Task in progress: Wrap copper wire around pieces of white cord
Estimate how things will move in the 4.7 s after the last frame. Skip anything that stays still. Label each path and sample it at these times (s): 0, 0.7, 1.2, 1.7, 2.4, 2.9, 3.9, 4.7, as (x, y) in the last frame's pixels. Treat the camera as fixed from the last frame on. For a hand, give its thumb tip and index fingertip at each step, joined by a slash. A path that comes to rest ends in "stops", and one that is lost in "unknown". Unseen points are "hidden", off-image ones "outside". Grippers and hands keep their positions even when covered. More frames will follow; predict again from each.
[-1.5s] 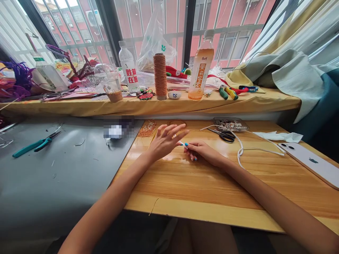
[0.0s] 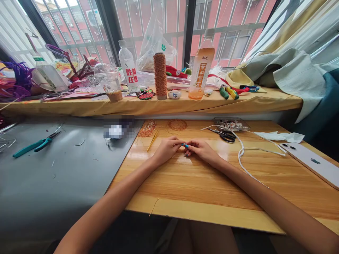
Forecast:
white cord piece: (184, 145) (185, 145) (185, 144) (185, 143) (201, 141) (203, 149) (202, 149) (198, 137)
short copper wire piece: hidden hidden hidden hidden hidden hidden (175, 122) (191, 126)
left hand: (182, 144)/(186, 143) (183, 147)/(187, 145) (184, 144)/(186, 144) (183, 144)/(182, 146) (179, 131)/(181, 128) (167, 125)/(170, 126) (169, 120)/(173, 120) (192, 122)/(191, 123)
right hand: (185, 146)/(184, 148) (186, 143)/(185, 149) (185, 143)/(187, 150) (187, 141)/(187, 147) (204, 132)/(200, 135) (201, 135)/(196, 135) (198, 136)/(194, 137) (196, 136)/(190, 136)

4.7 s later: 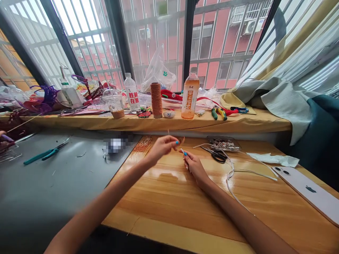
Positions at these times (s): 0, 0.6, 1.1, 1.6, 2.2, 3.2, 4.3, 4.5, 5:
white cord piece: (184, 155) (178, 158) (179, 156) (175, 160) (179, 158) (179, 157) (179, 158) (175, 162) (180, 158)
short copper wire piece: (177, 144) (175, 158) (178, 158) (173, 161) (178, 161) (180, 161) (179, 161) (174, 163) (179, 160)
left hand: (177, 141)/(178, 142) (178, 157)/(176, 156) (179, 161)/(180, 159) (174, 159)/(173, 160) (177, 164)/(180, 165) (179, 166)/(182, 167) (176, 163)/(179, 166) (171, 160)/(174, 161) (177, 161)/(178, 163)
right hand: (182, 154)/(178, 154) (179, 157)/(178, 157) (181, 154)/(181, 157) (177, 161)/(176, 164) (181, 156)/(180, 158) (181, 155)/(181, 160) (180, 156)/(181, 160) (176, 162)/(176, 166) (181, 155)/(182, 160)

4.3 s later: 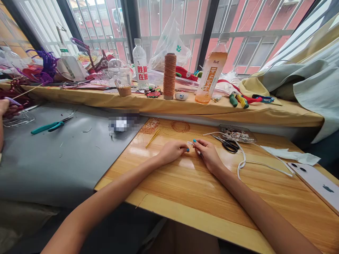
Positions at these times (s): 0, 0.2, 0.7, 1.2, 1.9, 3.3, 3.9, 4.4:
white cord piece: (190, 143) (185, 147) (191, 144) (189, 143) (190, 144) (188, 144) (207, 161) (186, 145)
short copper wire piece: (189, 147) (184, 148) (190, 145) (188, 145) (188, 145) (187, 146) (192, 151) (181, 145)
left hand: (186, 148)/(188, 151) (181, 144)/(183, 146) (188, 147)/(188, 149) (184, 146)/(186, 141) (187, 146)/(186, 145) (187, 147)/(191, 144) (195, 157)/(194, 162) (181, 145)/(184, 148)
right hand: (193, 141)/(192, 146) (187, 147)/(186, 151) (193, 140)/(192, 145) (192, 140)/(192, 143) (191, 141)/(191, 145) (190, 141)/(191, 144) (193, 145)/(193, 148) (186, 154)/(183, 155)

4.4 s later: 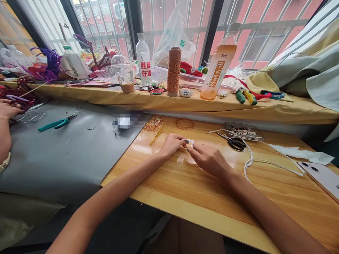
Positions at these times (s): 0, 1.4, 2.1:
white cord piece: (191, 143) (198, 139) (202, 149)
short copper wire piece: (186, 143) (189, 140) (194, 146)
left hand: (186, 142)/(189, 146) (190, 141)/(191, 147) (192, 146)/(195, 149)
right hand: (192, 151)/(189, 153) (201, 144)/(201, 146) (202, 139)/(199, 140)

